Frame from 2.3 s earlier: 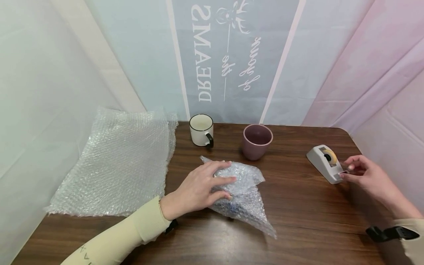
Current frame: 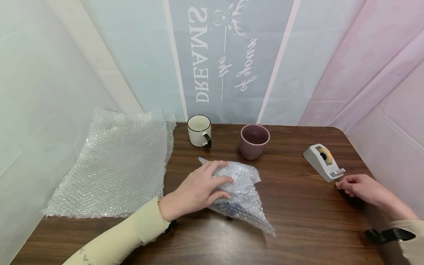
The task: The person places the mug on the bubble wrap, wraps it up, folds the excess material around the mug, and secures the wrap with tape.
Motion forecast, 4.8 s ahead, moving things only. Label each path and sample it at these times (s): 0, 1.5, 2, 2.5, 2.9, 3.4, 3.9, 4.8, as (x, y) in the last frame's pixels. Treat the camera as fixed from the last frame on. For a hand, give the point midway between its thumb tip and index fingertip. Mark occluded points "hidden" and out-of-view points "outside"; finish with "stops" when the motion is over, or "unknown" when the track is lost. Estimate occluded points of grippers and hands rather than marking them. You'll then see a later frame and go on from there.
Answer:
strip of clear tape: (337, 183) (243, 188) (239, 189) (238, 186) hidden hidden hidden hidden
right hand: (346, 189) (249, 191) (243, 194) (242, 190) (243, 187) (243, 191) stops

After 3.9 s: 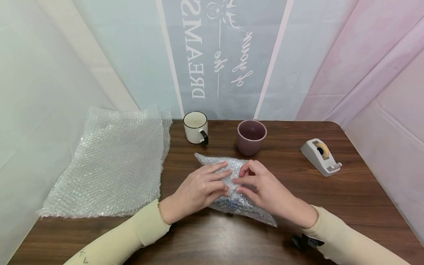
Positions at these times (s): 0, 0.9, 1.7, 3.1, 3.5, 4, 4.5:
bubble-wrapped blue patterned mug: (234, 188) (234, 188) (233, 187) (282, 188) (282, 175) (280, 158) (276, 149)
left hand: (230, 195) (231, 194) (234, 197) (281, 187) (271, 177) (231, 174) (178, 161)
right hand: (237, 188) (238, 189) (242, 200) (285, 197) (290, 185) (285, 164) (281, 154)

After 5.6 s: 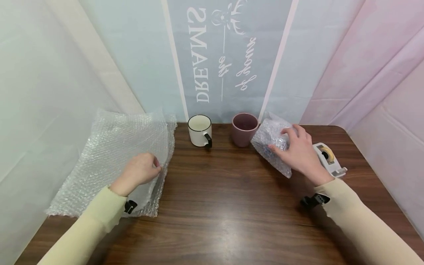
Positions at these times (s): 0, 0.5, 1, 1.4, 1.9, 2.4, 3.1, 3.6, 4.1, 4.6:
bubble wrap sheet: (117, 162) (119, 163) (132, 152) (161, 157) (197, 168) (214, 175) (226, 195) (233, 200) (234, 204) (237, 203)
left hand: (161, 170) (154, 163) (158, 166) (181, 186) (206, 223) (206, 223) (191, 200) (197, 203) stops
right hand: (281, 140) (296, 138) (297, 142) (293, 148) (268, 160) (274, 188) (289, 235) (288, 262) (279, 208) (255, 130)

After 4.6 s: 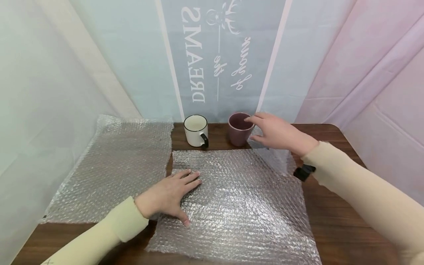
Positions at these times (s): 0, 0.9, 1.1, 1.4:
right hand: (252, 130) (238, 121) (238, 119) (238, 117)

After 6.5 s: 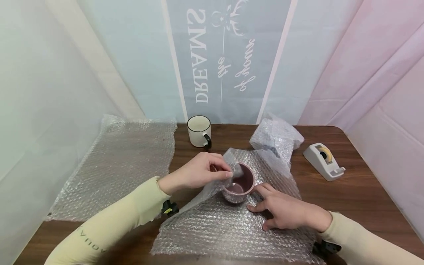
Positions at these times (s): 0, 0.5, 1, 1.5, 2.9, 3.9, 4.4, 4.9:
bubble wrap sheet: (237, 206) (237, 206) (236, 206) (237, 206) (224, 200) stops
left hand: (235, 177) (225, 178) (219, 183) (220, 183) (221, 182) (226, 177) (223, 184) (223, 184)
right hand: (258, 222) (258, 221) (277, 216) (296, 219) (267, 186) (247, 196) (269, 186) (270, 180)

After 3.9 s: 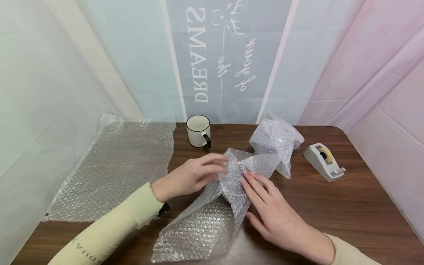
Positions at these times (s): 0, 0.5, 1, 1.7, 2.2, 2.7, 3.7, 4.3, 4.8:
left hand: (225, 177) (222, 185) (222, 185) (222, 184) (221, 184) (223, 183) (187, 187) (176, 202) (183, 193)
right hand: (247, 197) (269, 187) (270, 181) (262, 172) (263, 174) (256, 188) (250, 194) unknown

